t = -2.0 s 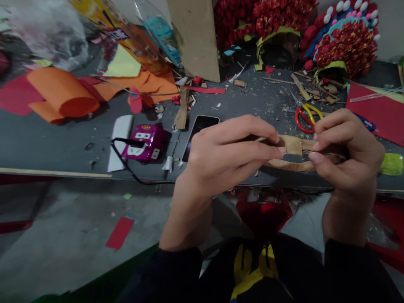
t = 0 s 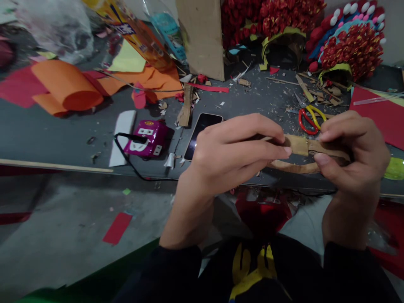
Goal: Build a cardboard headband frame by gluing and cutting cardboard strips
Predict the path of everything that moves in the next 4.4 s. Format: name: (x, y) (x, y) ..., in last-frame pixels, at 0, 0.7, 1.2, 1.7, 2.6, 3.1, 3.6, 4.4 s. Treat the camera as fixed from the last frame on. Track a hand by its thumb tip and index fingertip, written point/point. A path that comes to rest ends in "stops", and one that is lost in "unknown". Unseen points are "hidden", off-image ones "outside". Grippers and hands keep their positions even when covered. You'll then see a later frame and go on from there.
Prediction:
brown cardboard headband frame: (298, 147) (299, 147) (298, 146) (293, 133) (279, 138) (276, 134) (274, 129) (267, 178)
left hand: (275, 147)/(288, 160) (276, 151)/(287, 161) (276, 149)/(286, 158) (282, 136)/(284, 142) (267, 141)/(270, 138) (263, 136)/(265, 132) (262, 130)/(261, 128) (298, 147)/(299, 147)
right hand: (310, 156)/(314, 142) (310, 156)/(311, 148) (311, 155)/(333, 151) (303, 138)/(310, 133) (285, 132)/(287, 133) (284, 135)/(284, 135) (290, 142)/(289, 144) (301, 144)/(289, 150)

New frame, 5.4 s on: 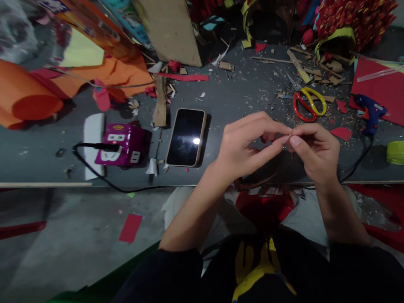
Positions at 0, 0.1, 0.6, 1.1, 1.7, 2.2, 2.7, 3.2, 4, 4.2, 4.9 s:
left hand: (291, 136)/(290, 134) (291, 135)/(289, 134) (298, 140)/(294, 142) (297, 137)/(290, 142) (291, 142)/(287, 146) (288, 142)/(286, 146) (290, 142)/(287, 149) (293, 141)/(289, 142) (283, 142)/(282, 149) (285, 144)/(283, 152) (293, 139)/(286, 144)
right hand: (289, 137)/(285, 137) (289, 138)/(287, 137) (292, 139)/(288, 138) (289, 139)/(287, 134) (290, 139)/(284, 139) (286, 142)/(279, 141) (291, 140)/(284, 141) (290, 140)/(285, 146) (286, 139)/(284, 146) (285, 142)/(284, 148) (290, 140)/(288, 145)

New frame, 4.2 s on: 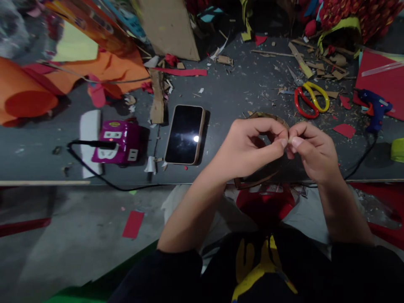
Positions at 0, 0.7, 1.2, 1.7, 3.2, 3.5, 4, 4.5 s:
left hand: (287, 141)/(285, 149) (296, 136)/(289, 141) (297, 137)/(293, 142) (296, 135)/(295, 140) (290, 134)/(285, 144) (290, 135)/(284, 145) (287, 132)/(283, 141) (295, 134)/(292, 130)
right hand: (288, 139)/(286, 145) (293, 137)/(291, 142) (298, 133)/(293, 138) (298, 135)/(291, 141) (293, 134)/(290, 141) stops

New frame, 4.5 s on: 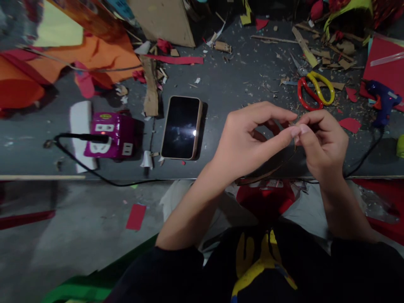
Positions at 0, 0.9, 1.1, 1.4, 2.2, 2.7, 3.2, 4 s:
brown cardboard headband frame: (259, 178) (259, 178) (259, 178) (265, 110) (266, 112) (265, 112) (264, 112) (262, 111)
left hand: (300, 128)/(297, 123) (302, 127)/(293, 143) (308, 141)/(287, 159) (312, 173)/(309, 177) (294, 190)/(290, 194) (296, 187)/(297, 195) (291, 182)/(302, 194) (292, 191)/(296, 198)
right hand: (298, 124)/(294, 134) (303, 115)/(295, 119) (301, 115)/(293, 118) (298, 115)/(292, 120) (298, 116)/(290, 123) (299, 117)/(290, 124) (295, 118)/(289, 125) (291, 120)/(285, 132)

